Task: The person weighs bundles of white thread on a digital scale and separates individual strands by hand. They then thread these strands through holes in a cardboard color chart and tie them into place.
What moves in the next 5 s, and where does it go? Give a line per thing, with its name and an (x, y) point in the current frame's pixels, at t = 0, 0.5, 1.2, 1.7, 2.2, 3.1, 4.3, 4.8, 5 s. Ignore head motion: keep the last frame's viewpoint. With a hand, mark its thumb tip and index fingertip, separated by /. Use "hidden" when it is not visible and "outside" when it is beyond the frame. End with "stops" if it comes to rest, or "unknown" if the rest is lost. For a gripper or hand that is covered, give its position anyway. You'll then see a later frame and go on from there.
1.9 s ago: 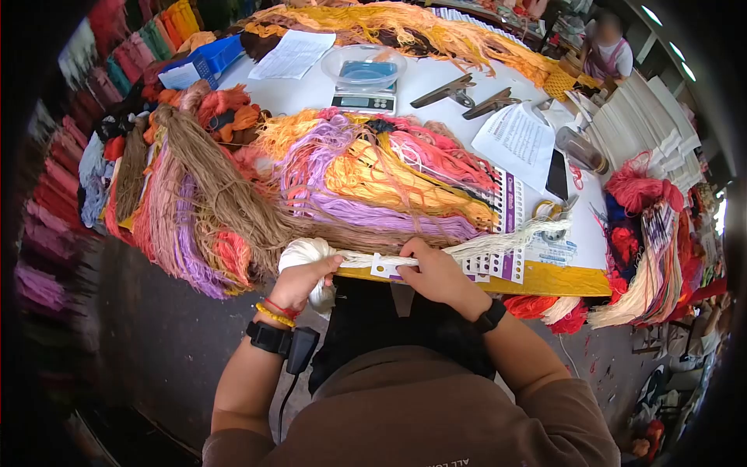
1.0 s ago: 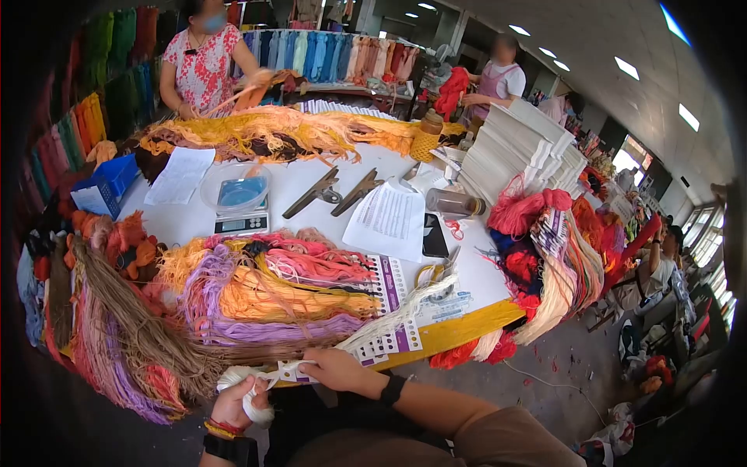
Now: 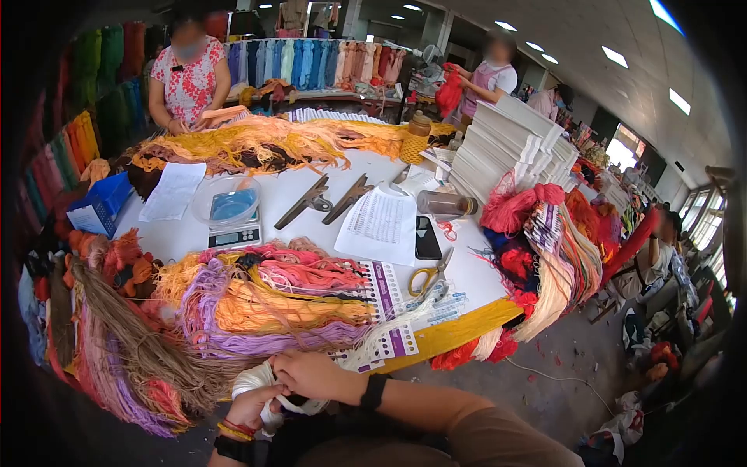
large white thread skein: (254, 383) (233, 392) (210, 385) (230, 376) (177, 368) (231, 383) (205, 393) (164, 447) (153, 462)
white thread bundle: (360, 350) (340, 358) (265, 379) (285, 368) (237, 371) (200, 378) stops
white thread bundle: hidden hidden hidden hidden hidden hidden (232, 381) (275, 306) (294, 276)
left hand: (278, 391)/(278, 369) (256, 391)/(262, 385) (242, 375)/(247, 373) (266, 369)/(266, 381) (195, 356)/(194, 360) (234, 374)/(249, 355) (225, 394)/(224, 383) unknown
right hand: (280, 377)/(283, 372) (284, 369)/(288, 366) (282, 380)/(281, 374) (290, 371)/(290, 366) (291, 377)/(289, 366) (248, 383)/(252, 378) (239, 389)/(248, 397) unknown

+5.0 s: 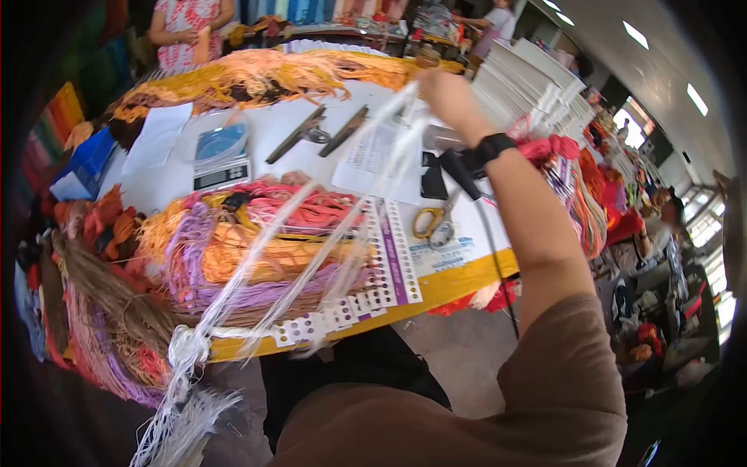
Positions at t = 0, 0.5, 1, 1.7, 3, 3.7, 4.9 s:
large white thread skein: (153, 445) outside (172, 388) (152, 326) (166, 327) (163, 344) (237, 311)
white thread bundle: (286, 218) (340, 140) (213, 23) (194, 144) (185, 139) (191, 139) (344, 252)

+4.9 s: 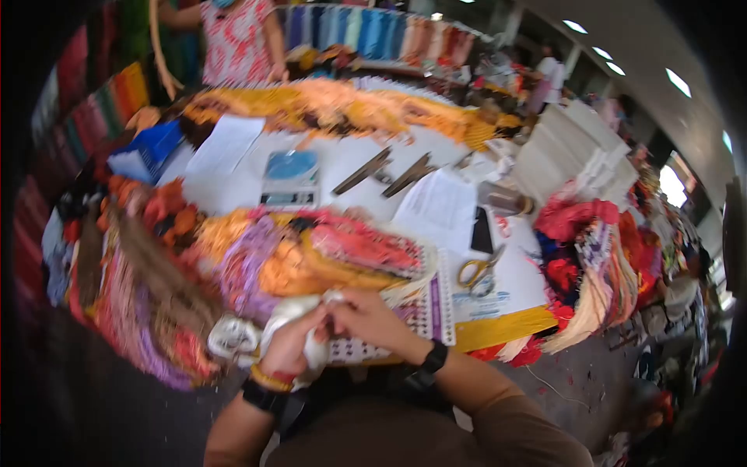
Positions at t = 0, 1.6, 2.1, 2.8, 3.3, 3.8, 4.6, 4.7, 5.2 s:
large white thread skein: (294, 321) hidden hidden (224, 385) (290, 356) (295, 344) (304, 348) stops
white thread bundle: (403, 290) hidden hidden (419, 290) (408, 319) (408, 320) (430, 312) stops

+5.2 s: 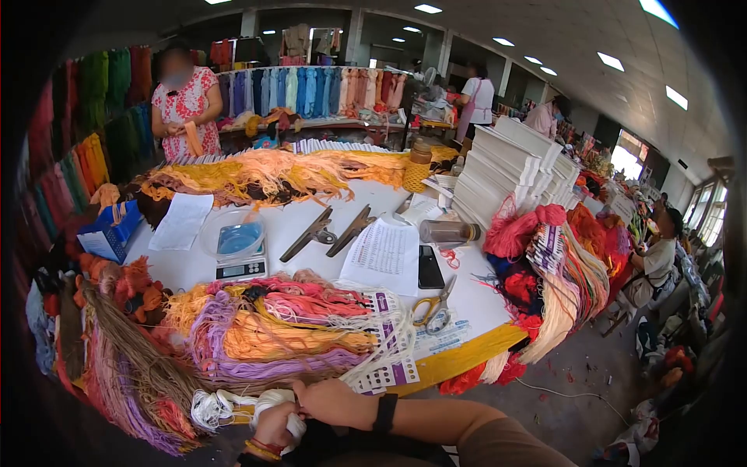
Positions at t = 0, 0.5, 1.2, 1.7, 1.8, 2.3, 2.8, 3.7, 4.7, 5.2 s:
large white thread skein: (277, 404) (279, 407) (237, 405) (238, 408) (237, 409) (246, 413) (257, 409) (278, 402) (260, 400) (251, 399)
white thread bundle: (383, 354) (380, 357) (365, 362) (365, 362) (364, 363) (365, 362) (369, 349) (354, 351) (319, 380) (298, 395)
left hand: (297, 406)/(301, 403) (299, 400)/(304, 403) (257, 408)/(265, 418) (258, 407)/(266, 415) (259, 411)/(267, 419) (262, 409)/(269, 417) (262, 411)/(274, 415) (297, 406)/(302, 412) unknown
right hand: (304, 406)/(306, 388) (307, 400)/(307, 386) (318, 402)/(316, 388) (318, 401)/(317, 389) (318, 400)/(317, 389) (318, 400)/(320, 389) (314, 396)/(323, 392) (304, 400)/(308, 394) unknown

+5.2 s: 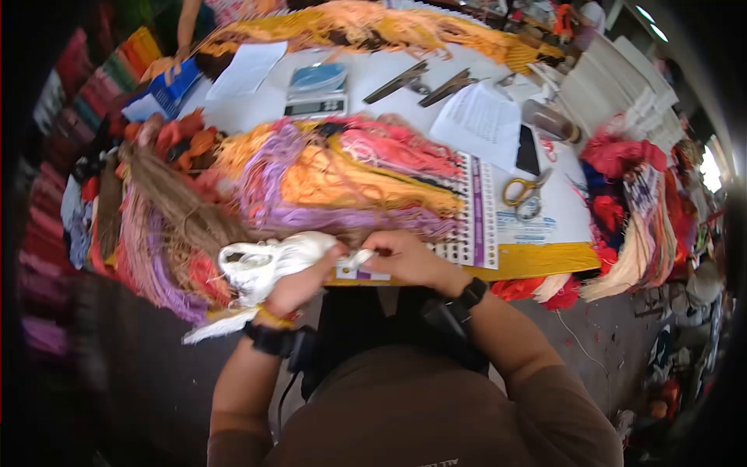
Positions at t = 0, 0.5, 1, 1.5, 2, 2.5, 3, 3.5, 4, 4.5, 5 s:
large white thread skein: (301, 255) (311, 255) (219, 241) (311, 273) (307, 263) (319, 277) (303, 266) (206, 343) (171, 394) (210, 292) (218, 255)
white thread bundle: (360, 257) (379, 246) (297, 244) (288, 243) (279, 242) (270, 241) stops
white thread bundle: hidden hidden hidden hidden hidden hidden hidden (367, 168) (457, 99) outside (317, 78)
left hand: (330, 252)/(337, 256) (349, 253)/(344, 262) (236, 225)/(242, 229) (325, 284)/(335, 260) (330, 264)/(332, 250) (307, 262)/(321, 251) (314, 268)/(322, 252) (127, 357)/(131, 353) (159, 362)/(164, 353) (223, 283)/(238, 286) (238, 245)/(253, 250)
right hand: (366, 264)/(364, 258) (378, 253)/(380, 252) (376, 265)/(378, 255) (326, 276)/(335, 274) (341, 268)/(347, 267) (330, 268)/(327, 268) (328, 254)/(329, 269) (455, 51)/(461, 61) outside unknown

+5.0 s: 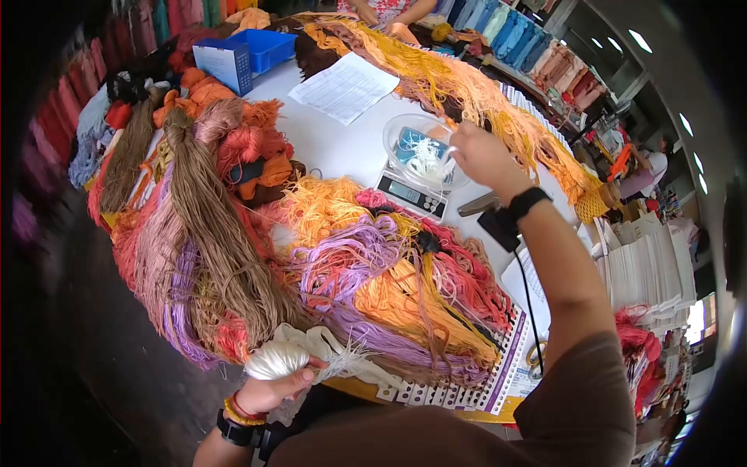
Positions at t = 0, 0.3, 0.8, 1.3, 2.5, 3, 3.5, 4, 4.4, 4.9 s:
large white thread skein: (278, 361) (283, 345) (285, 343) (286, 343) (313, 392) (262, 404) (211, 428) (187, 449) (224, 397) (215, 380)
few white thread strands: hidden hidden hidden hidden (352, 365) (328, 376) (336, 253) (504, 35) (439, 134) (418, 156)
left hand: (312, 370)/(319, 367) (318, 349)/(329, 349) (323, 344)/(329, 344) (313, 337)/(329, 339) (333, 373)/(355, 357) (276, 399)/(283, 404) (185, 436)/(191, 443) (195, 442)/(198, 447) (225, 402)/(231, 404) (231, 391)/(254, 381)
right hand: (457, 149)/(460, 141) (464, 195)/(469, 186) (426, 218)/(427, 216) (483, 159)/(485, 140) (364, 377)/(360, 379) (370, 384)/(374, 397) (604, 95)/(568, 116) unknown

